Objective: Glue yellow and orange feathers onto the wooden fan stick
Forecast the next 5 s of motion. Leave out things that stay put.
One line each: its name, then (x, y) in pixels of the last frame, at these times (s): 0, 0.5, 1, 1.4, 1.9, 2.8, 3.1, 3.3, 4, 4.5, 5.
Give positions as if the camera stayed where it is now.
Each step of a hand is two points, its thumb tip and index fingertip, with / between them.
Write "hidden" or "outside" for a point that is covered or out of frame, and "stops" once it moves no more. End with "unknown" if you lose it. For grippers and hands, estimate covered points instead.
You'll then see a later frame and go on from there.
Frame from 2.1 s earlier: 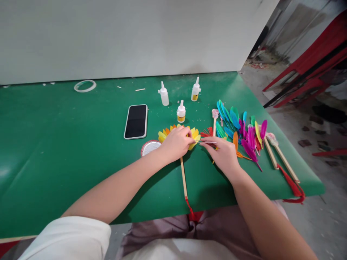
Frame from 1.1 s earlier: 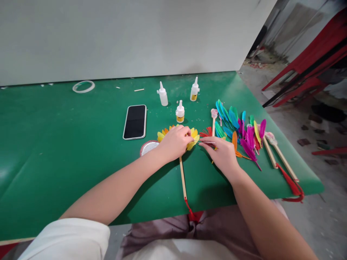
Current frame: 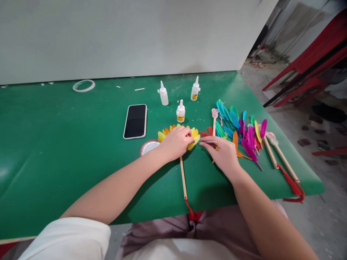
metal tweezers: (208, 142) (207, 142) (208, 140) (208, 140) (207, 140) (207, 140) (211, 138) (213, 137) (210, 138) stops
right hand: (202, 143)/(200, 140) (201, 143)/(199, 141) (202, 142)/(201, 141) (201, 142)/(201, 140) (200, 142)/(200, 140) (201, 142)/(201, 140) (205, 139)/(205, 137) (207, 138)/(207, 136) (206, 138)/(205, 140) (204, 139)/(203, 141) (203, 139)/(202, 141)

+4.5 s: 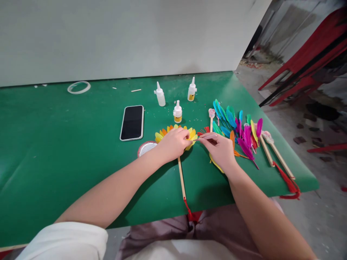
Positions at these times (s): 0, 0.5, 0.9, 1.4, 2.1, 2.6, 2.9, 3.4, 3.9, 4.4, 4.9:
metal tweezers: (205, 138) (205, 138) (205, 138) (204, 138) (205, 138) (219, 134) (221, 133) (216, 134) stops
left hand: (190, 142)/(189, 144) (188, 141)/(189, 144) (187, 141)/(189, 144) (187, 141)/(189, 144) (184, 134)/(190, 133) (191, 144)/(191, 136) (187, 152)/(188, 140) (192, 142)/(184, 147) (188, 145)/(186, 151) (195, 147)/(189, 146) (195, 147)/(192, 145)
right hand: (201, 139)/(200, 141) (200, 139)/(199, 141) (200, 139)/(200, 141) (199, 139)/(200, 140) (199, 140)/(199, 138) (215, 132)/(214, 134) (221, 130)/(216, 135) (215, 132)/(210, 139) stops

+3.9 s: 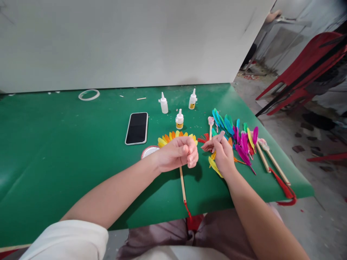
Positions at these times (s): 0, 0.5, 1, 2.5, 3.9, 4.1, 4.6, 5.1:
metal tweezers: (215, 140) (215, 139) (216, 140) (230, 156) (244, 154) (244, 153) (238, 152) (233, 151)
left hand: (190, 148)/(188, 154) (196, 150)/(190, 149) (196, 150)/(193, 148) (205, 154)/(206, 148) (206, 159)/(197, 157) (195, 155)/(190, 155) (187, 144)/(182, 154) (175, 126)/(179, 150)
right hand: (214, 138)/(208, 145) (214, 137)/(209, 144) (213, 137)/(209, 144) (209, 151)/(205, 144) (219, 142)/(216, 138) (218, 143)/(215, 138) (214, 143)/(211, 139) (212, 143)/(209, 139)

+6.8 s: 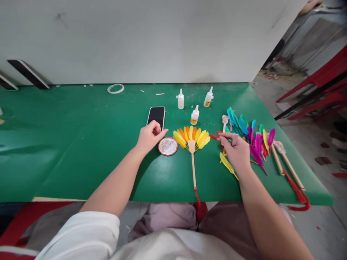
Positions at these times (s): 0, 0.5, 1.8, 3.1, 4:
metal tweezers: (227, 140) (227, 137) (199, 113) (183, 138) (179, 144)
white glue bottle with yellow label: (195, 116) (195, 116) (177, 121) (134, 143) (129, 140)
left hand: (166, 131)/(157, 133) (165, 129)/(164, 132) (167, 141)/(166, 134) (132, 129)/(137, 137) (118, 118)/(133, 137)
right hand: (221, 137)/(219, 137) (223, 134)/(221, 133) (177, 113)/(181, 109) (177, 133)/(173, 142) (171, 139)/(169, 149)

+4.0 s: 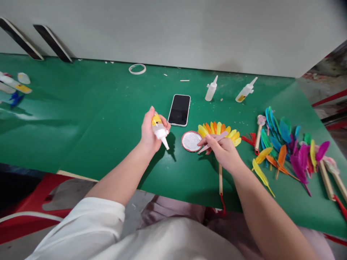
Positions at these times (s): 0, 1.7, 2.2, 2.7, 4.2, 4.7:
white glue bottle with yellow label: (159, 129) (170, 135) (169, 135) stops
left hand: (150, 101)/(161, 125) (185, 137)/(172, 138) (184, 136)/(173, 138) (180, 133)/(172, 138) stops

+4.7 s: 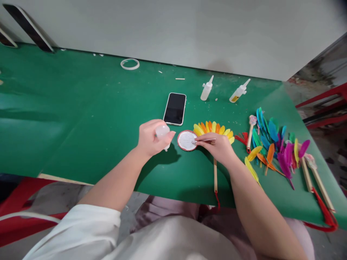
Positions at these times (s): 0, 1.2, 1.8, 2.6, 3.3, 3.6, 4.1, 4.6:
metal tweezers: (205, 140) (206, 140) (262, 148) (279, 157) (278, 157) (282, 154) (280, 153) (278, 152)
white glue bottle with yellow label: (163, 134) (162, 134) (219, 106) (236, 117) (237, 117) (239, 116) (242, 115) (243, 115)
left hand: (176, 131)/(166, 138) (175, 130)/(166, 137) (250, 80)/(212, 104) (246, 63)/(237, 109) (243, 65)/(238, 111) (243, 64)/(237, 108) (254, 68)/(239, 109) (258, 69)/(239, 111)
right hand: (197, 142)/(195, 141) (197, 142)/(195, 140) (246, 147)/(245, 142) (267, 156)/(270, 151) (268, 155)/(267, 150) (272, 151)/(271, 147) (271, 149)/(268, 146) (269, 148)/(266, 145)

